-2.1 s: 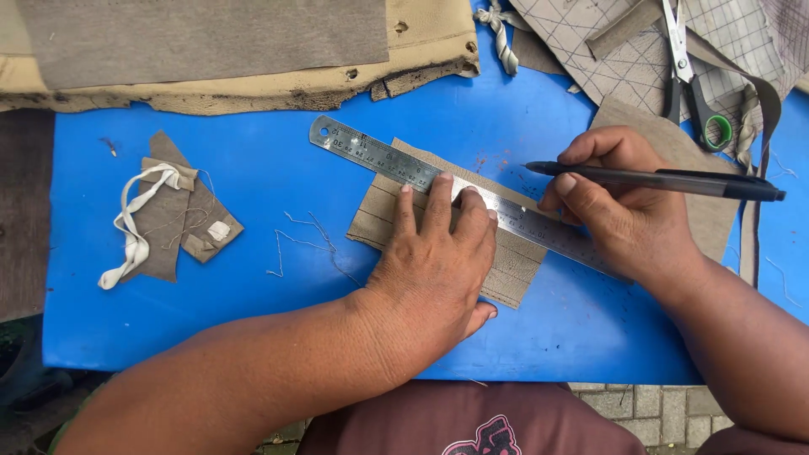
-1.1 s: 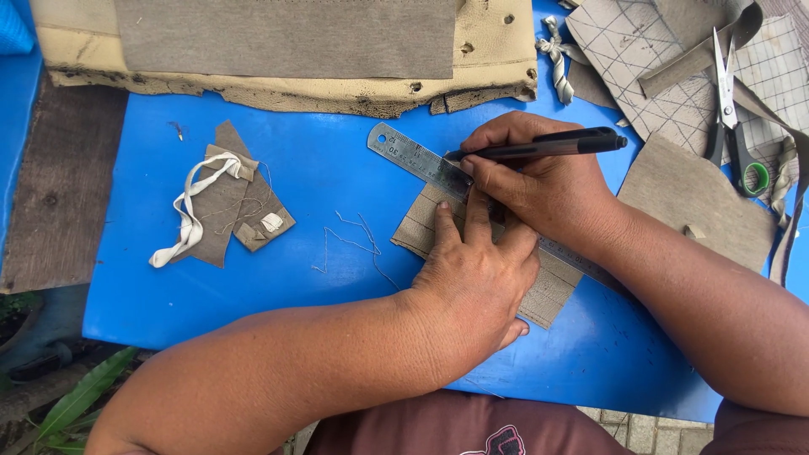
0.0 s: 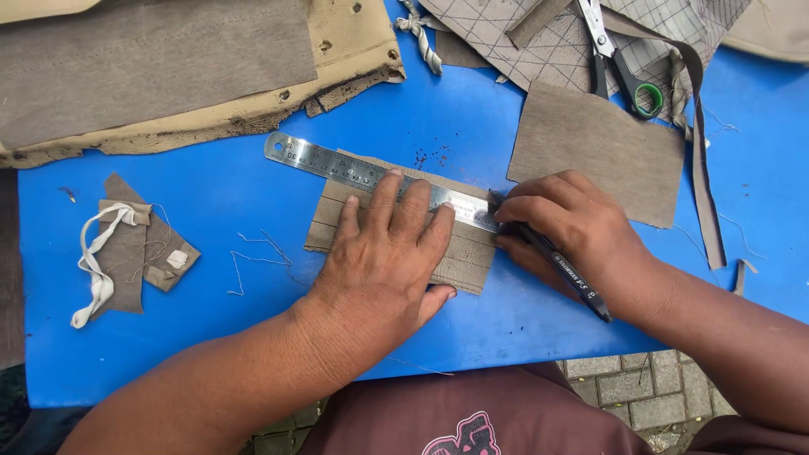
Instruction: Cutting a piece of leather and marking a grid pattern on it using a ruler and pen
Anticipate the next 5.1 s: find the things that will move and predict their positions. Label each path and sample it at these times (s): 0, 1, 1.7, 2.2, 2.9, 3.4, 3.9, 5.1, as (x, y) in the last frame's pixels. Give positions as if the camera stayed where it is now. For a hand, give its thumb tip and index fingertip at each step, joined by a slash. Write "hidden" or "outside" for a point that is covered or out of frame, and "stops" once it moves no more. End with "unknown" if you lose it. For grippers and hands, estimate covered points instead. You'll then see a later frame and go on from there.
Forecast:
steel ruler: (423, 193) (415, 205) (416, 202) (426, 193) (441, 201) (440, 204) (437, 205) (413, 228)
black pen: (552, 257) (525, 288) (488, 274) (468, 275) (605, 146) (503, 144) (489, 160) (544, 305)
small leather rectangle with grid lines: (404, 222) (432, 208) (424, 217) (425, 215) (429, 217) (432, 225) stops
left hand: (449, 302)/(439, 217) (434, 295)/(437, 287) (438, 332)/(434, 288) (443, 331)/(449, 238) (463, 333)/(463, 217) (463, 331)/(457, 218) (460, 331)/(449, 217) (442, 364)/(408, 283)
right hand: (501, 236)/(501, 214) (511, 239)/(495, 231) (499, 230)/(506, 220) (494, 243)/(500, 232) (515, 202)/(523, 182) (429, 166)/(434, 150) (422, 173)/(424, 163) (497, 275)/(505, 255)

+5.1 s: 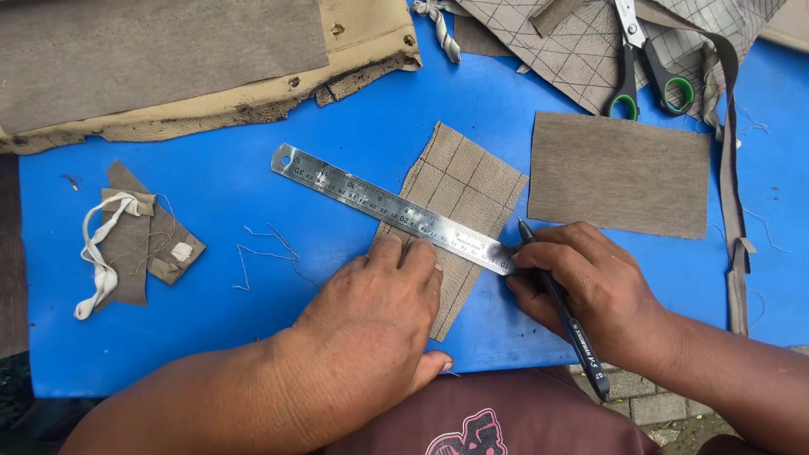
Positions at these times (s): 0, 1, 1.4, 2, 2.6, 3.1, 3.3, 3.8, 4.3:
steel ruler: (427, 225) (429, 220) (443, 226) (441, 227) (438, 223) (412, 241) (410, 240) (412, 243) (425, 255)
black pen: (564, 311) (574, 314) (512, 198) (496, 207) (559, 324) (538, 338) (539, 339) (538, 351) (532, 235)
left hand: (454, 367)/(420, 282) (442, 333)/(424, 225) (440, 334)/(428, 228) (440, 333)/(426, 229) (453, 335)/(432, 232) (440, 386)/(414, 291) (441, 372)/(418, 272) (445, 365)/(417, 267) (446, 362)/(417, 270)
right hand: (514, 277)/(524, 257) (506, 277)/(509, 261) (438, 194)/(447, 179) (428, 206)/(434, 199) (504, 293)/(513, 272) (489, 301)/(496, 285) (487, 302)/(495, 287) (486, 315)/(492, 298) (457, 233)/(465, 223)

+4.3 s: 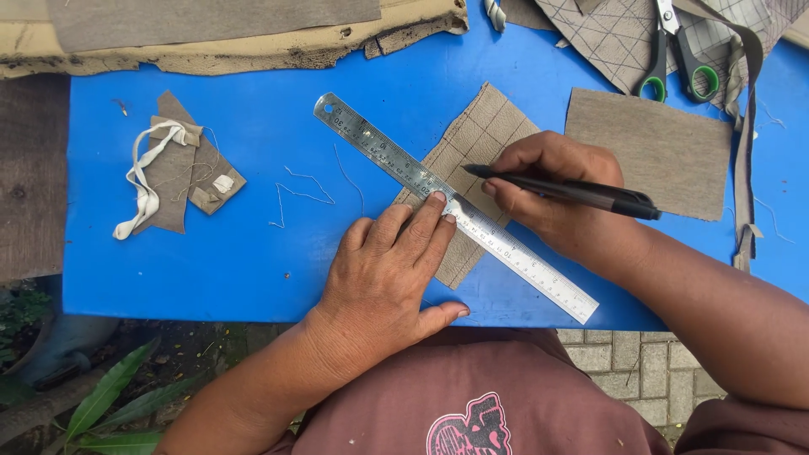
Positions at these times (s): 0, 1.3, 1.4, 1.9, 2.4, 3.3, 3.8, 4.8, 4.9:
steel ruler: (455, 209) (451, 206) (453, 202) (430, 228) (424, 226) (434, 233) (435, 234) (558, 114) (574, 100)
black pen: (562, 191) (571, 287) (568, 286) (542, 313) (535, 322) (501, 210) (501, 223) (688, 177) (678, 148)
small leather rectangle with grid lines: (470, 185) (479, 185) (478, 185) (475, 188) (470, 190) (470, 189) (473, 189) (514, 223) (503, 214)
left hand: (464, 313)/(448, 220) (456, 303)/(446, 221) (449, 307)/(434, 242) (445, 314)/(422, 257) (441, 320)/(423, 253) (454, 331)/(434, 248) (455, 330)/(434, 248) (439, 282)/(447, 264) (414, 250)/(433, 240)
right hand: (490, 187)/(499, 177) (521, 279)/(537, 252) (522, 268)/(538, 253) (500, 296)/(514, 281) (493, 301)/(505, 288) (437, 207)/(447, 198) (440, 218)/(449, 211) (631, 168)/(619, 148) (638, 141)/(626, 119)

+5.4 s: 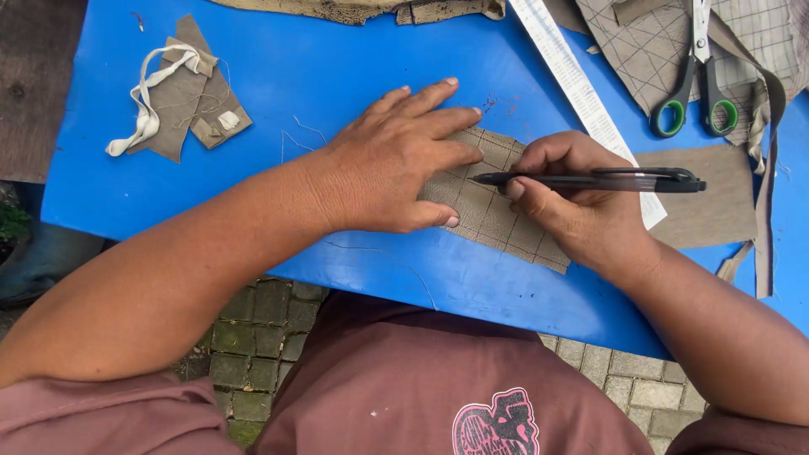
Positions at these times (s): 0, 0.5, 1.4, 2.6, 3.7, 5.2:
black pen: (589, 181) (587, 177) (567, 186) (574, 188) (576, 188) (556, 173)
small leather rectangle with grid lines: (496, 200) (493, 185) (489, 183) (490, 184) (490, 183) (469, 130)
left hand: (449, 223)/(478, 160) (443, 208)/(480, 143) (446, 206)/(480, 157) (445, 207)/(480, 156) (444, 204)/(481, 153) (427, 208)/(405, 159)
right hand: (513, 182)/(523, 171) (504, 180)/(512, 171) (489, 184)/(495, 170) (489, 196)/(497, 189) (488, 199)/(495, 198) (516, 162)/(520, 119)

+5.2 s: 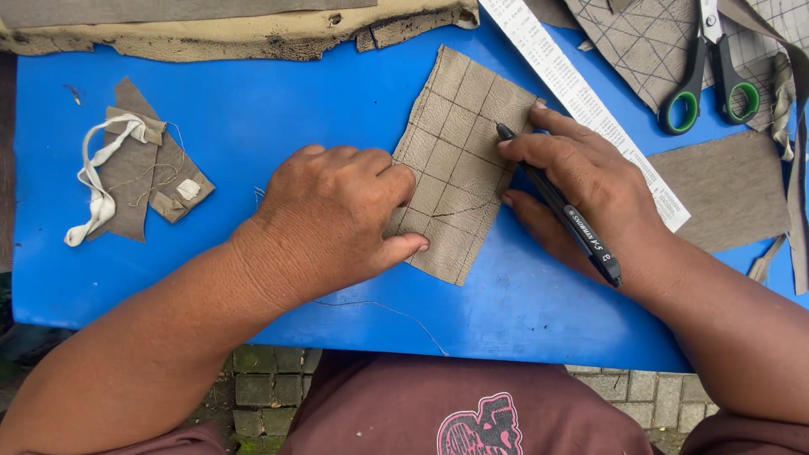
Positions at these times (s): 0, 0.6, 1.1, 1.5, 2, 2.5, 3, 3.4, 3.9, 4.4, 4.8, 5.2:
black pen: (559, 205) (612, 171) (625, 196) (615, 220) (605, 226) (613, 210) stops
small leather rectangle with grid lines: (455, 164) (436, 186) (450, 190) stops
left hand: (421, 249)/(388, 205) (467, 355)/(481, 275) (457, 379)/(483, 276) (456, 374)/(487, 270) (455, 374)/(489, 269) (456, 371)/(491, 269) stops
right hand: (512, 193)/(511, 149) (524, 170)/(525, 145) (525, 214)/(528, 202) (513, 233)/(513, 220) (506, 236)/(504, 223) (511, 222)/(508, 209) (512, 214)/(510, 202) (512, 212)/(509, 201) (512, 219)/(511, 211) stops

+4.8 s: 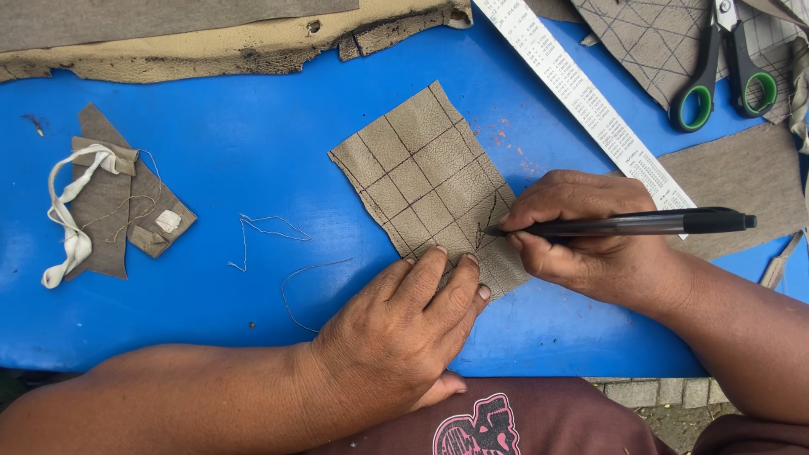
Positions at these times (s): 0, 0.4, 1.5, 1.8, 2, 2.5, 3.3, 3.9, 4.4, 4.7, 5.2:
black pen: (619, 226) (615, 229) (624, 237) (616, 234) (614, 234) (612, 236) (614, 231) (612, 220) (613, 219) (616, 223) (657, 191)
small leather rectangle with grid lines: (437, 200) (438, 199) (417, 212) (417, 211) (417, 208) (418, 213) (417, 209) (415, 211) (414, 211) (415, 210) (422, 212)
left hand: (456, 389)/(488, 289) (459, 388)/(489, 288) (471, 394)/(490, 279) stops
right hand: (511, 235)/(508, 225) (508, 238)/(506, 230) (516, 240)/(518, 224) (507, 240)/(512, 224) (505, 242)/(508, 226) (503, 240)/(507, 225) (503, 238)/(508, 224) (504, 224)/(508, 209) (507, 223)/(509, 209) (505, 228)/(509, 216) (547, 208)/(553, 190)

